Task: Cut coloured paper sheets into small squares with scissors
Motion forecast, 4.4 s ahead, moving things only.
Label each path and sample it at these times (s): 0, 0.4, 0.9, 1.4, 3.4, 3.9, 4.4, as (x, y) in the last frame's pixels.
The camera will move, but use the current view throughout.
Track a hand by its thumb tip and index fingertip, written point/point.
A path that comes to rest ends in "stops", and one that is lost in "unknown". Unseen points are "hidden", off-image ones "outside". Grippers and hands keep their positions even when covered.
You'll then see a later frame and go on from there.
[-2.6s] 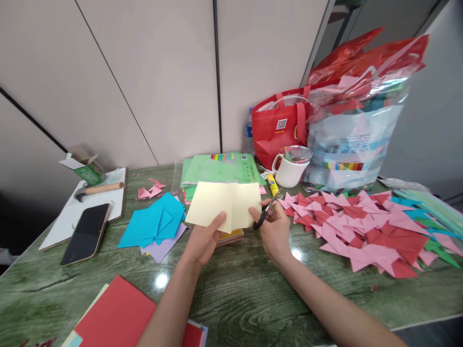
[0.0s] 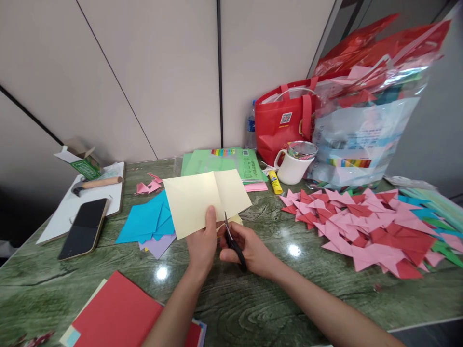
right hand: (221, 263)/(222, 239) (220, 259)/(222, 240) (219, 253)/(223, 240) (218, 254)/(224, 241) (218, 249)/(225, 245) stops

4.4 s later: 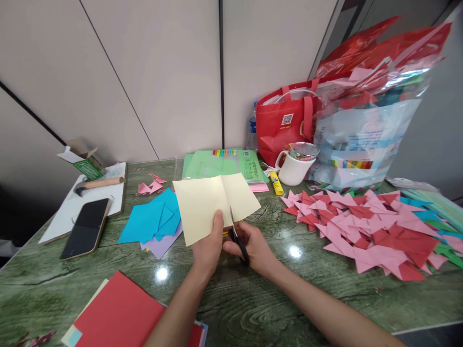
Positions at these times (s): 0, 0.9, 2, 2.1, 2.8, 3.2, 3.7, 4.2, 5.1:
black-handled scissors: (237, 237) (237, 237) (237, 236) (238, 235) (240, 233) (240, 233) (240, 233) (236, 244) (261, 216)
pale yellow paper sheet: (214, 205) (213, 205) (211, 206) (212, 206) (215, 206) (215, 206) (215, 206) (185, 196) (227, 229)
left hand: (218, 212)/(211, 203) (219, 212)/(210, 203) (220, 211)/(211, 203) (221, 212)/(213, 203) (222, 214)/(215, 204) (222, 213)/(216, 205) (226, 214)/(216, 204) (199, 202)/(200, 199) (202, 202)/(224, 206)
right hand: (222, 249)/(225, 234) (222, 249)/(227, 237) (221, 245)/(228, 236) (222, 245)/(229, 233) (224, 244)/(228, 231) (224, 242)/(229, 234) (224, 241)/(230, 236) (223, 257)/(224, 247) (246, 213)/(246, 206)

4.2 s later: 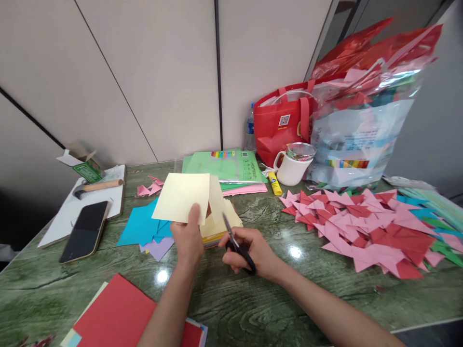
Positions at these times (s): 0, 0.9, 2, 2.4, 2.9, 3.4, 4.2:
black-handled scissors: (234, 245) (259, 216) (232, 240) (230, 242) (233, 239) stops
pale yellow paper sheet: (184, 198) (226, 230) (191, 196) (202, 200) (206, 201) (208, 201) (210, 202)
left hand: (198, 204)/(199, 201) (200, 204)/(222, 208) (202, 200)/(198, 192) (209, 207)/(207, 205) (217, 209)/(213, 204) unknown
right hand: (222, 258)/(223, 248) (245, 214)/(244, 207) (222, 252)/(223, 239) (220, 256)/(218, 246) (223, 245)/(221, 239) (225, 252)/(224, 240) (223, 257)/(221, 238)

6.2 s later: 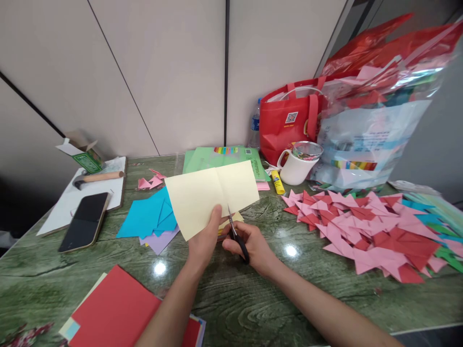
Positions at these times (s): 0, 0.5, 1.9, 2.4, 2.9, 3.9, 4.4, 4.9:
black-handled scissors: (235, 235) (237, 233) (238, 233) (240, 231) (241, 230) (241, 229) (245, 229) (245, 229)
pale yellow paper sheet: (211, 196) (215, 198) (214, 197) (221, 199) (219, 199) (221, 199) stops
left hand: (219, 206)/(216, 200) (220, 207)/(214, 199) (221, 208)/(218, 203) (225, 210)/(212, 198) (226, 211)/(214, 199) (226, 212)/(217, 203) (229, 214)/(222, 205) (230, 212)/(221, 202)
right hand: (222, 247)/(225, 238) (223, 246)/(223, 231) (223, 241)/(227, 235) (224, 243)/(230, 229) (223, 241)/(234, 233) (224, 237)/(230, 232) stops

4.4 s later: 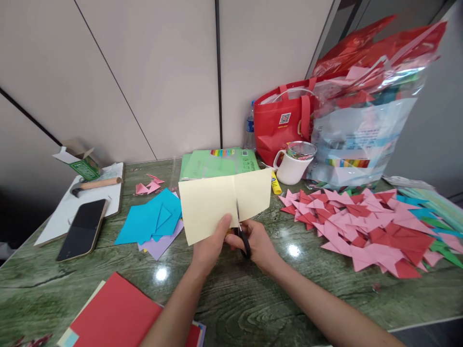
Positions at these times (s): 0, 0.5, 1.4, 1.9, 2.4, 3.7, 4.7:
black-handled scissors: (242, 231) (242, 231) (242, 230) (241, 229) (240, 228) (248, 247) (256, 215)
pale yellow paper sheet: (221, 202) (222, 202) (225, 201) (223, 201) (220, 203) (156, 213) (152, 222)
left hand: (226, 216)/(219, 207) (227, 214)/(218, 205) (232, 215)/(227, 210) (232, 215)/(226, 210) (230, 214)/(229, 212) (170, 205)/(173, 198) (228, 232)/(222, 207)
right hand: (223, 239)/(230, 232) (224, 238)/(228, 231) (223, 237)/(229, 237) (224, 236)/(229, 236) (226, 234)/(228, 236) (262, 246)/(234, 253) (256, 203)/(249, 207)

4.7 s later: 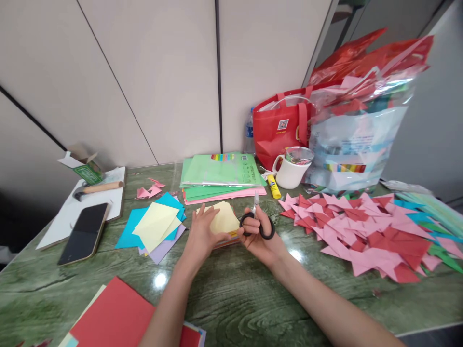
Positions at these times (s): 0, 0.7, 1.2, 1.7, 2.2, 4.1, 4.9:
black-handled scissors: (256, 219) (257, 217) (254, 221) (260, 217) hidden hidden (230, 245)
pale yellow paper sheet: (222, 218) (218, 218) (203, 194) (219, 207) (261, 238) (233, 214) (196, 195)
left hand: (229, 236)/(223, 212) (215, 218)/(217, 219) (194, 203)/(194, 202) (196, 207)/(212, 204) (242, 240)/(236, 204) (230, 223)/(228, 211) (204, 205)/(198, 195)
right hand: (256, 207)/(249, 212) (257, 206)/(251, 210) (247, 214)/(245, 210) (244, 216)/(252, 210) (255, 217)/(249, 219) unknown

